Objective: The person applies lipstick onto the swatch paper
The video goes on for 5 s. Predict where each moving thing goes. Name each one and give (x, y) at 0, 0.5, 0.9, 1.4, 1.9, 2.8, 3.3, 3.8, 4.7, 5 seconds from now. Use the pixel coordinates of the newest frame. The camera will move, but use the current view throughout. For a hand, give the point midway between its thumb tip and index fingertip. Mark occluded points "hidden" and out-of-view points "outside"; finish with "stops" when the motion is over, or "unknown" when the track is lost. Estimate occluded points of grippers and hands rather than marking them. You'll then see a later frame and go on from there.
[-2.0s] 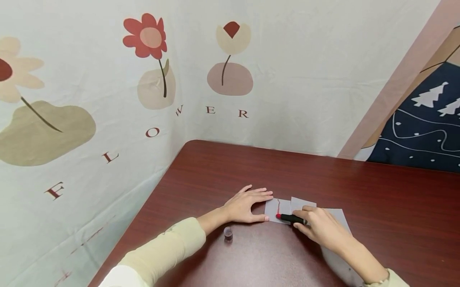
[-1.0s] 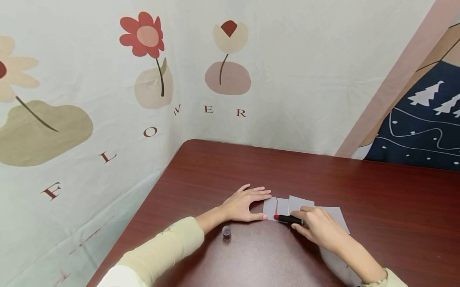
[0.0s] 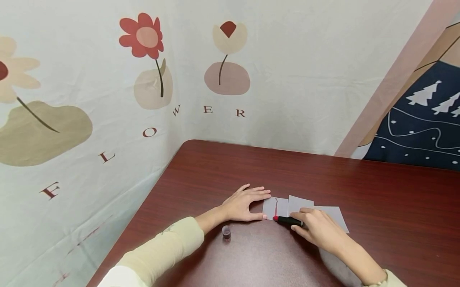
black lipstick with red tip: (288, 221) (287, 222) (285, 221) (289, 218) (302, 215) (325, 216) (331, 216) (328, 213) (319, 200) (317, 200)
right hand: (285, 224) (284, 224) (282, 224) (286, 221) (300, 218) (320, 218) (327, 218) (326, 216) (314, 202) (313, 201)

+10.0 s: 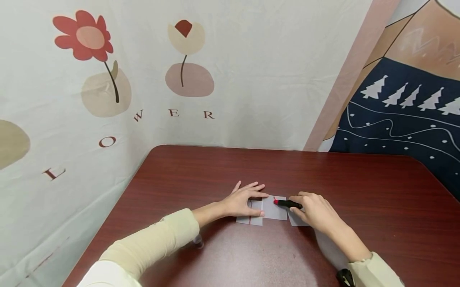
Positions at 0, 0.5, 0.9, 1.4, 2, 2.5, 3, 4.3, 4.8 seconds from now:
black lipstick with red tip: (288, 204) (288, 205) (288, 205) (289, 207) (289, 208) (289, 209) (289, 210) (289, 213) (289, 214)
right hand: (284, 206) (284, 207) (284, 208) (284, 208) (284, 209) (284, 210) (284, 211) (285, 214) (285, 216)

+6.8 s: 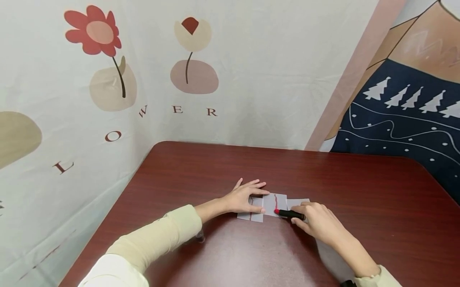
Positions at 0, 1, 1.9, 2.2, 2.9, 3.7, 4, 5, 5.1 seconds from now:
black lipstick with red tip: (290, 214) (290, 215) (289, 217) (289, 217) (289, 218) (302, 215) (310, 216) (337, 218) (337, 218)
right hand: (286, 217) (285, 218) (285, 220) (285, 221) (284, 222) (298, 218) (307, 218) (332, 222) (332, 222)

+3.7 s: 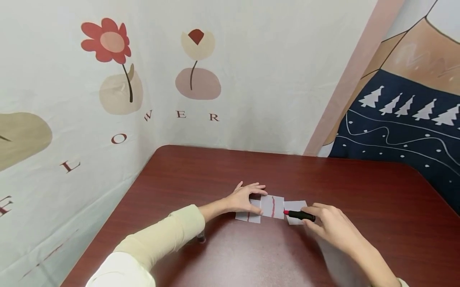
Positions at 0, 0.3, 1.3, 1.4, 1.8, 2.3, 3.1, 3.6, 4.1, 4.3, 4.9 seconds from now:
black lipstick with red tip: (300, 215) (308, 217) (334, 219) (334, 219) (327, 213) (316, 202) (310, 202) (310, 204) (311, 205) stops
left hand: (259, 204) (260, 199) (289, 213) stops
right hand: (296, 218) (305, 219) (329, 223) (329, 222) (323, 216) (312, 203) (306, 203) (305, 205) (306, 207) stops

